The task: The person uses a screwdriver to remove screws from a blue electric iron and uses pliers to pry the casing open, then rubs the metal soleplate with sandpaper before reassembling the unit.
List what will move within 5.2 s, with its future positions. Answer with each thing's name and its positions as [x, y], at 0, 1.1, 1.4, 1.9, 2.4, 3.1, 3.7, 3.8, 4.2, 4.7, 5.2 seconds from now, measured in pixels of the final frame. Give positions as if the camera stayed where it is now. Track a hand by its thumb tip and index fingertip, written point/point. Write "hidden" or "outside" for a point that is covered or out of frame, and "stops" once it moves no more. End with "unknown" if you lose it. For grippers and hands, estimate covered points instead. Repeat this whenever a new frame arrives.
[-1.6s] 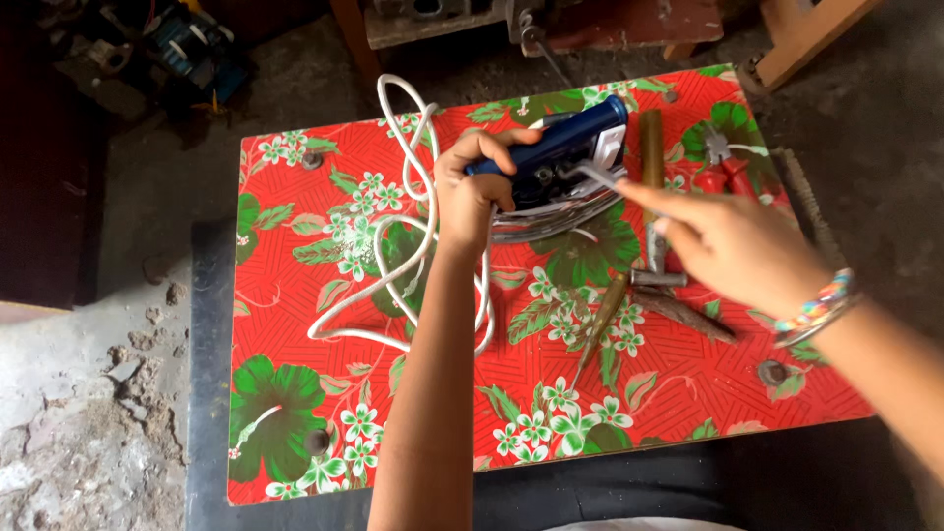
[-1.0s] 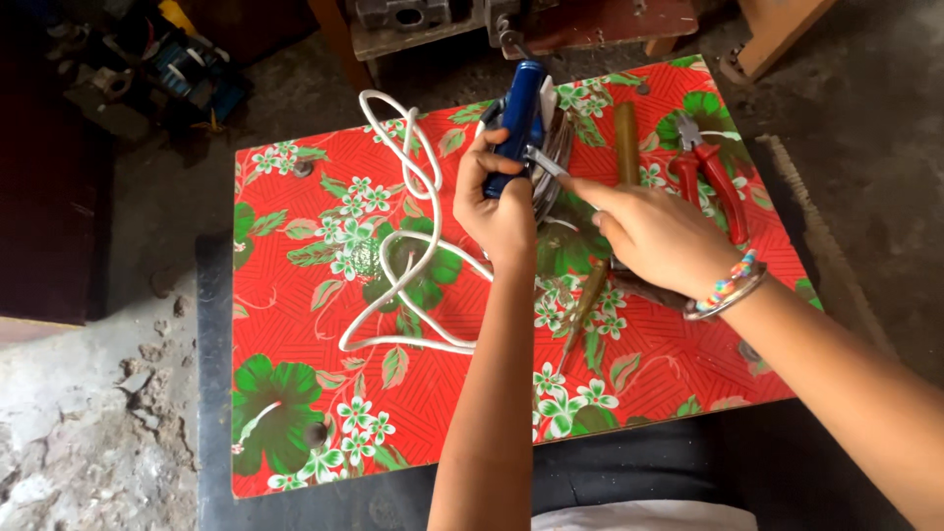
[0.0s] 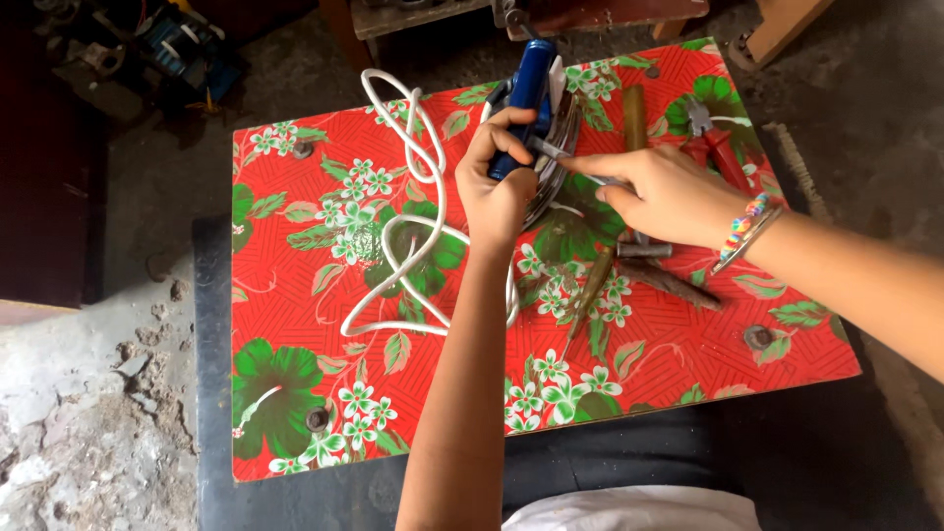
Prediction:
blue electric iron: [531, 121] [538, 130] [539, 135] [542, 175] [539, 165] [535, 155] [535, 159] [532, 158] [527, 157] [526, 157] [549, 155]
silver ring wrench: [587, 170] [586, 184] [599, 171] [599, 164] [620, 175] [698, 185] [698, 185] [698, 185] [698, 185] [698, 185] [699, 166]
left hand: [523, 180]/[521, 164] [523, 191]/[519, 179] [519, 191]/[516, 182] [474, 209]/[472, 176] [479, 203]/[470, 173] [484, 197]/[478, 173] [488, 195]/[484, 173] [486, 197]/[483, 175] [483, 193]/[481, 174] [483, 194]/[480, 176] [510, 195]/[504, 178]
right hand: [611, 197]/[569, 162] [596, 205]/[550, 145] [613, 192]/[555, 146] [642, 176]/[561, 170] [692, 193]/[633, 169] [541, 179]/[548, 175] [545, 178]/[544, 175] [545, 172]/[539, 171] [537, 171]/[537, 165] [532, 169]/[531, 165] [677, 207]/[690, 161]

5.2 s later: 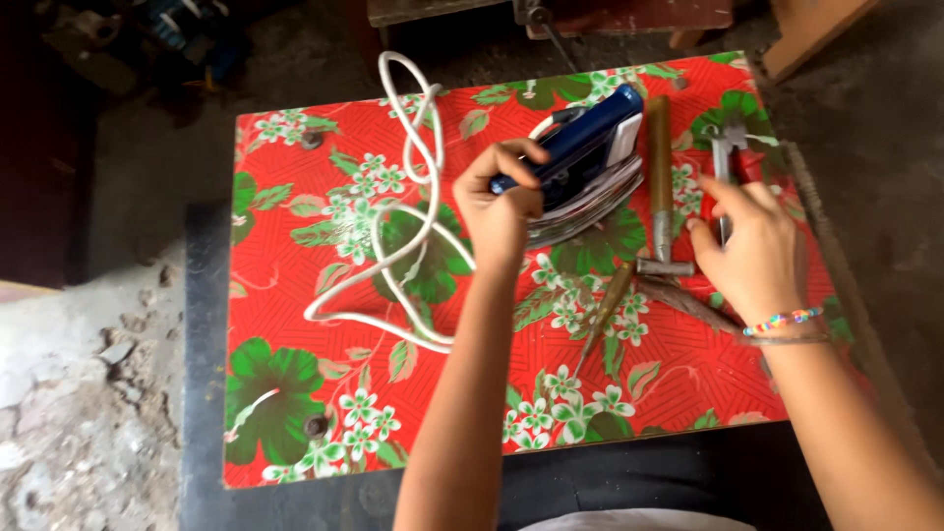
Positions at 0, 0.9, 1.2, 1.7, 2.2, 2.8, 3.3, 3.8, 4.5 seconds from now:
blue electric iron: [575, 162] [561, 148] [562, 148] [559, 146] [561, 130] [554, 130] [549, 134] [583, 161] [585, 199]
silver ring wrench: [723, 180] [626, 221] [637, 222] [631, 226] [644, 245] [624, 231] [628, 224] [672, 175] [699, 231]
left hand: [530, 202]/[527, 184] [530, 196]/[527, 183] [532, 195]/[527, 184] [530, 190]/[526, 181] [570, 178]/[565, 177] [574, 179]/[559, 136] [574, 178]/[563, 137] [556, 216]/[543, 111] [513, 218]/[544, 148]
right hand: [697, 221]/[715, 174] [595, 205]/[571, 164] [601, 190]/[573, 182] [588, 187]/[581, 214] [586, 176]/[581, 200] [583, 198]/[570, 209] [611, 225]/[588, 185] [688, 200]/[639, 165] [737, 261]/[701, 233]

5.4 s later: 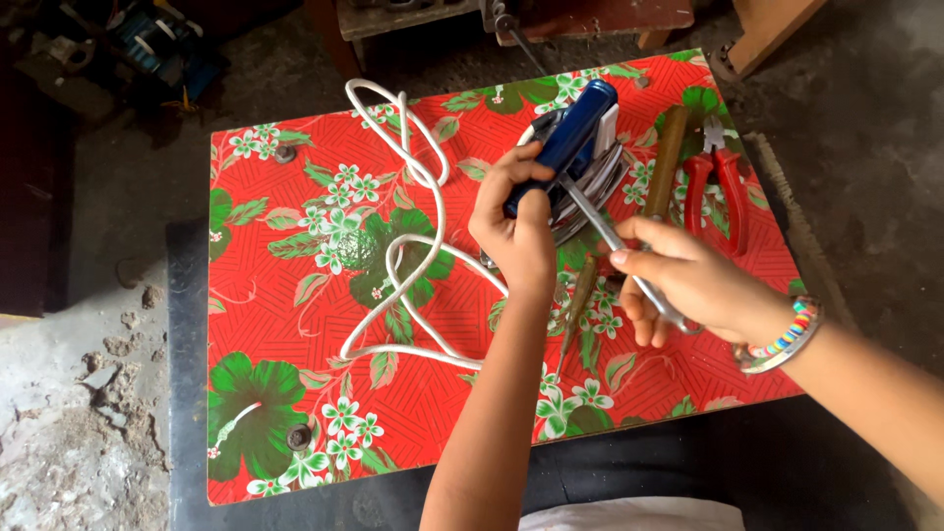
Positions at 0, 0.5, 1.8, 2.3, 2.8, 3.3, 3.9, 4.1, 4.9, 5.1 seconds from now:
blue electric iron: [569, 165] [561, 168] [588, 156] [582, 159] [588, 173] [549, 137] [554, 139] stops
silver ring wrench: [619, 248] [589, 264] [650, 245] [676, 195] [679, 153] [651, 202] [610, 189] [606, 180] [622, 185] [630, 170]
left hand: [532, 200]/[544, 174] [534, 198]/[549, 187] [592, 221]/[568, 142] [559, 212]/[562, 132] [553, 220]/[565, 143] [568, 171]/[553, 134] [557, 208]/[564, 129] [550, 220]/[552, 144] [569, 177]/[534, 118] [548, 197]/[524, 122]
right hand: [619, 251]/[611, 260] [583, 273]/[572, 272] [636, 258]/[635, 264] [674, 220]/[677, 231] [716, 168]/[706, 159] [674, 232]/[673, 160] [664, 254]/[627, 184] [655, 244]/[618, 179] [668, 222]/[628, 190] [676, 192]/[633, 176]

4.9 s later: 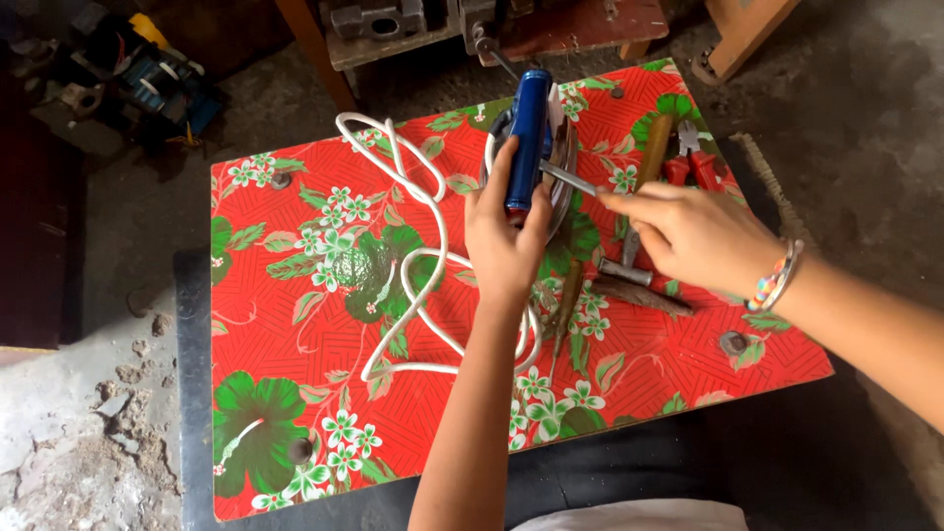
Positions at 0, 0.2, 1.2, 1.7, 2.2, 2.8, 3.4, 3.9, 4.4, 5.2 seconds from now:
blue electric iron: [531, 155] [530, 156] [541, 167] [534, 162] [532, 163] [534, 159] [533, 159] [536, 164] [498, 156] [501, 188]
silver ring wrench: [599, 192] [607, 177] [623, 226] [588, 214] [595, 212] [602, 211] [619, 199] [695, 193] [660, 194] [621, 196]
left hand: [544, 187]/[507, 134] [527, 208]/[499, 139] [509, 215]/[503, 153] [527, 211]/[503, 149] [526, 213]/[502, 148] [526, 212]/[504, 149] [523, 209]/[505, 145] [513, 207]/[488, 148] [463, 210]/[429, 152] [438, 250]/[423, 194]
right hand: [645, 225]/[605, 196] [652, 195]/[609, 182] [642, 250]/[613, 202] [621, 259]/[589, 216] [626, 247]/[590, 211] [623, 241]/[582, 205] [643, 224]/[598, 198] [707, 235]/[694, 192] [674, 213]/[662, 187] [550, 210]/[540, 192]

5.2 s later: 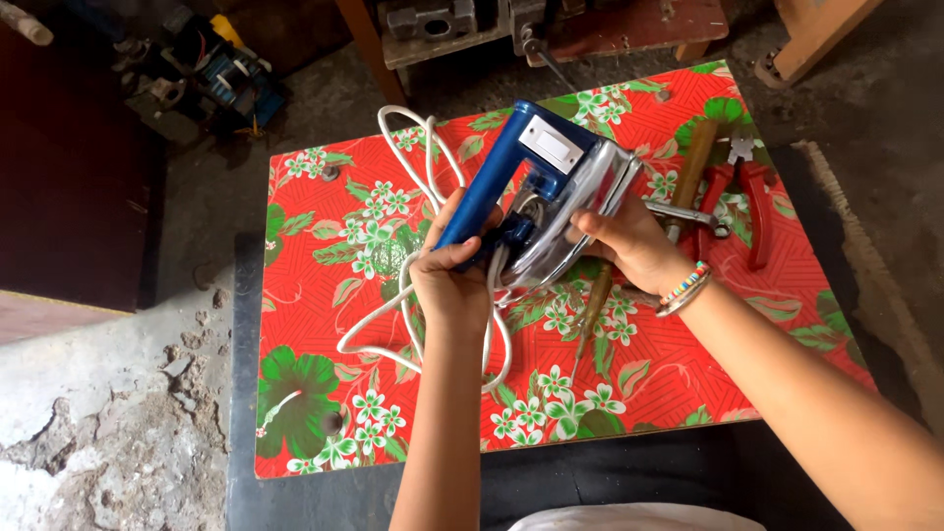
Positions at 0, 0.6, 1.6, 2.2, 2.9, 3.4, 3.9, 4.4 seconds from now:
blue electric iron: [537, 195] [536, 224] [539, 247] [561, 254] [521, 274] [519, 275] [526, 274] [541, 272]
left hand: [471, 252]/[461, 197] [464, 283]/[468, 222] [512, 236]/[511, 220] [545, 261]/[525, 224] [489, 251]/[475, 225] [444, 244]/[492, 218] [473, 252]/[484, 217] [473, 221]/[489, 178]
right hand: [585, 218]/[577, 200] [583, 228]/[554, 198] [563, 280]/[567, 172] [607, 226]/[577, 232] [549, 281]/[569, 173] [538, 256]/[568, 155] [543, 234]/[557, 171] [561, 224]/[562, 182]

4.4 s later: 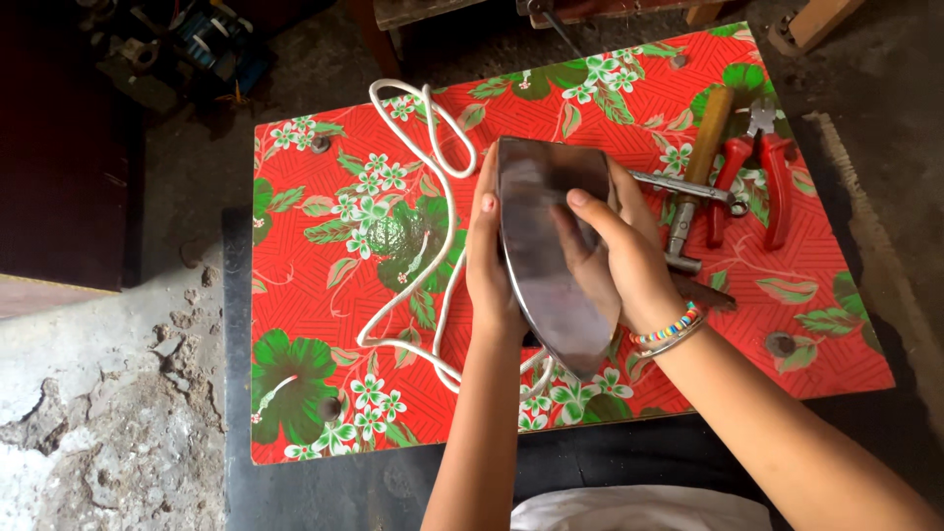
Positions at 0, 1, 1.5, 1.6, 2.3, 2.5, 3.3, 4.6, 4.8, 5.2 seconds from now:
blue electric iron: [555, 251] [535, 270] [565, 269] [566, 266] [561, 269] [561, 266] [554, 266] [692, 216] [759, 212] [655, 275]
brown-handled screwdriver: hidden hidden hidden hidden hidden hidden hidden [553, 355] [497, 262] [416, 224]
left hand: [482, 193]/[499, 145] [465, 183]/[500, 182] [495, 172]/[512, 203] [493, 174]/[510, 202] [488, 180]/[510, 196] [491, 181]/[510, 200] [528, 285]/[484, 197] [560, 397]/[552, 330] [480, 325]/[476, 287] [418, 288]/[406, 247]
right hand: [578, 198]/[579, 151] [508, 332]/[536, 177] [577, 327]/[559, 179] [580, 327]/[556, 176] [595, 336]/[552, 179] [600, 328]/[555, 178] [577, 297]/[567, 173] [690, 167]/[655, 132] [706, 168]/[667, 141] [699, 175]/[674, 166]

